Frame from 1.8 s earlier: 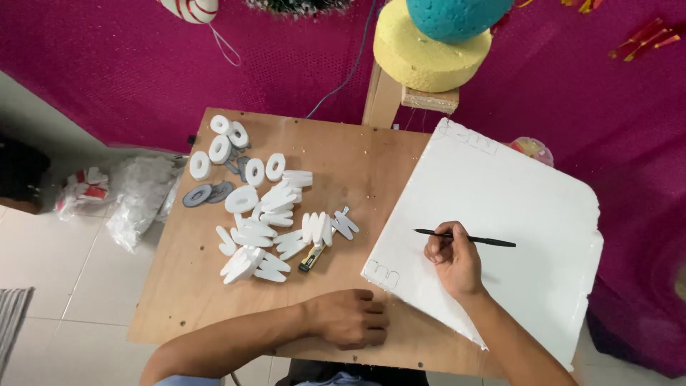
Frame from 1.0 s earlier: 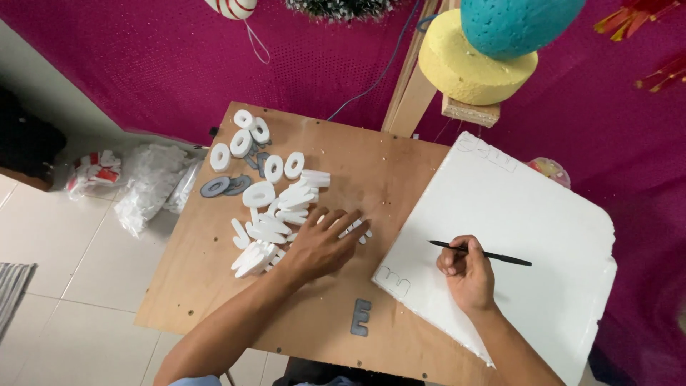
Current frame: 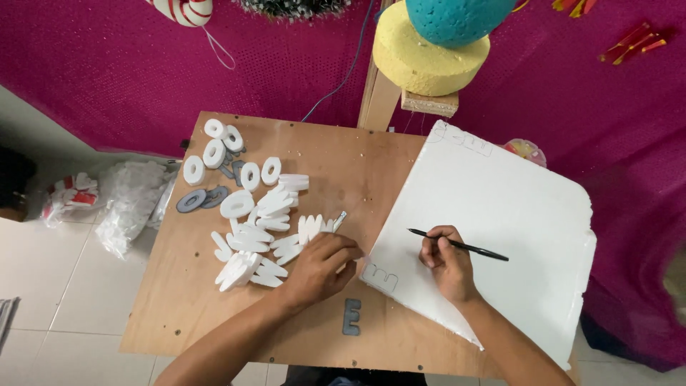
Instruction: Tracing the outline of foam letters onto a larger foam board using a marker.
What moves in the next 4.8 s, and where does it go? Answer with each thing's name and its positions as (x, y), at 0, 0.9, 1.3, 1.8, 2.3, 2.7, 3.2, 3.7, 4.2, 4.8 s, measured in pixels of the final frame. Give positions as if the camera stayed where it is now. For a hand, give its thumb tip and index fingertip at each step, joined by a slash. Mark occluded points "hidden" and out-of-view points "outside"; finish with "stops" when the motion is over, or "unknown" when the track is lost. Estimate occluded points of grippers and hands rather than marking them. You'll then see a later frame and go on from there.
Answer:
black pen: (459, 244) (425, 274) (418, 269) (417, 271) (434, 256) (453, 253) (434, 323) (434, 325) (443, 320) (445, 313)
gray letter M template: hidden (390, 259) (396, 255) (393, 258) (411, 279) (417, 293) (411, 289) stops
left hand: (354, 257)/(359, 256) (370, 269)/(372, 257) (373, 287)/(386, 263) (373, 290)/(383, 266) (392, 319)/(402, 289) (390, 332)/(407, 300) (390, 309)/(405, 295) (389, 307)/(404, 296) stops
right hand: (442, 238)/(431, 236) (404, 264)/(404, 254) (400, 268)/(400, 247) (402, 268)/(398, 252) (417, 244)/(414, 237) (438, 238)/(419, 238) (413, 305)/(420, 298) (417, 304)/(419, 301) (421, 305)/(422, 298) (419, 301)/(420, 292)

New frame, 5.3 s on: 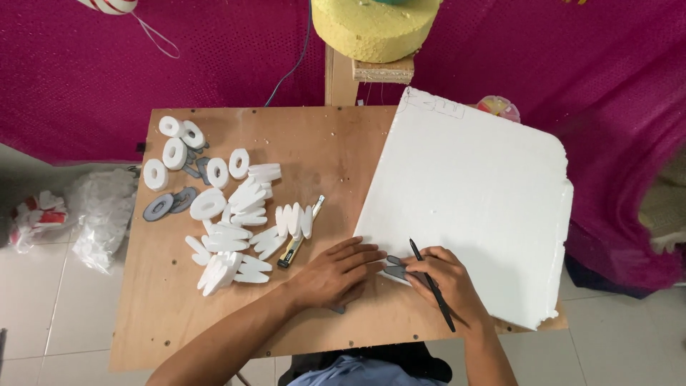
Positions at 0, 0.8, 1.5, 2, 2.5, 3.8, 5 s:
black pen: (432, 285) (432, 285) (441, 278) (464, 265) (432, 254) (424, 257) (439, 252)
left hand: (370, 279)/(383, 266) (368, 292)/(392, 274) (364, 288)/(393, 274) (362, 286)/(392, 275) (357, 288)/(394, 276) (358, 286)/(392, 276) (353, 290)/(391, 269)
right hand: (407, 277)/(407, 269) (408, 276)/(408, 268) (410, 275)/(412, 266) (425, 252)/(421, 243) (400, 259)/(399, 261) (393, 264)/(396, 264) (408, 254)/(407, 258)

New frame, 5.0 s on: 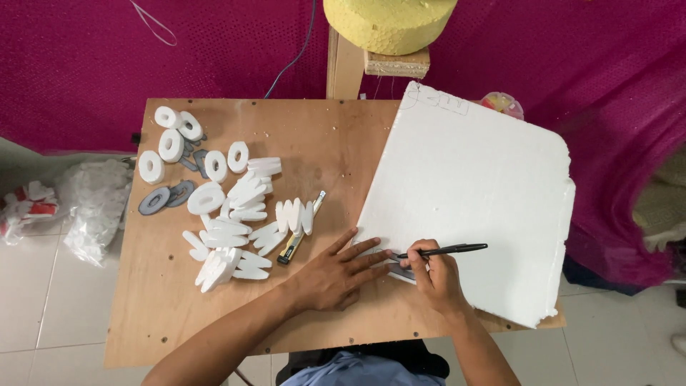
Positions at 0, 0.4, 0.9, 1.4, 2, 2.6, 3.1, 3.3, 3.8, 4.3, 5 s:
black pen: (441, 251) (439, 252) (426, 263) (423, 265) (422, 264) (424, 265) stops
right hand: (410, 252)/(409, 256) (408, 254)/(409, 257) (393, 265)/(396, 265) (391, 266)/(392, 267) (391, 267)/(393, 267) (390, 265)/(392, 266) (393, 264)/(395, 265) stops

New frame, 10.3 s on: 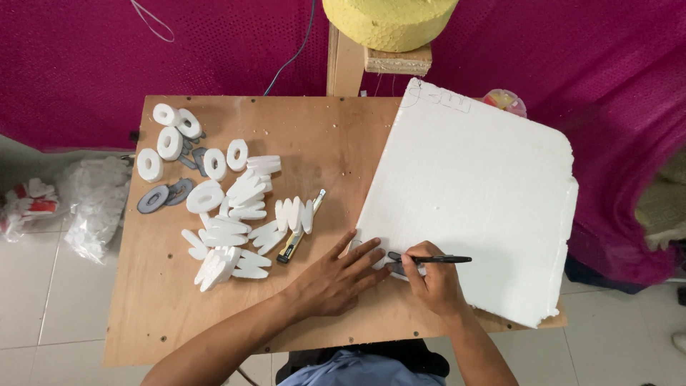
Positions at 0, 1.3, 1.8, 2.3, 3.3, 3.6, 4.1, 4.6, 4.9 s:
black pen: (433, 259) (421, 268) (424, 278) (432, 291) (441, 274) (443, 271) (427, 239) (421, 245) (421, 246)
right hand: (402, 256)/(406, 263) (401, 255)/(399, 252) (402, 261)/(398, 256) (405, 270)/(402, 266) (410, 263)/(409, 254) (412, 260)/(409, 253) (402, 245)/(399, 250) (395, 250)/(394, 256) (395, 251)/(394, 257)

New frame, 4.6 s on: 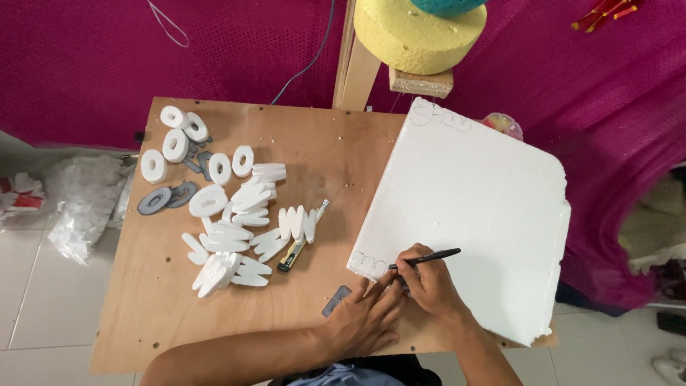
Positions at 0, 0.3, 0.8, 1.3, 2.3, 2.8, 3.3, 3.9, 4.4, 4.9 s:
black pen: (426, 258) (425, 259) (427, 259) (427, 258) (428, 258) (428, 259) (451, 282) (433, 301) (436, 287) (441, 260)
left hand: (398, 337)/(405, 293) (398, 337)/(405, 292) (398, 336)/(405, 292) (398, 335)/(405, 292) (398, 332)/(404, 292) (399, 333)/(405, 291) (399, 333)/(405, 293) (406, 319)/(400, 291) stops
right hand: (400, 262)/(398, 268) (400, 262)/(398, 269) (402, 261)/(398, 267) (402, 260)/(399, 264) (404, 260)/(402, 265) (406, 259)/(405, 265) (428, 270)/(416, 259) (420, 286)/(412, 278) (420, 278)/(410, 271) (418, 261)/(408, 265)

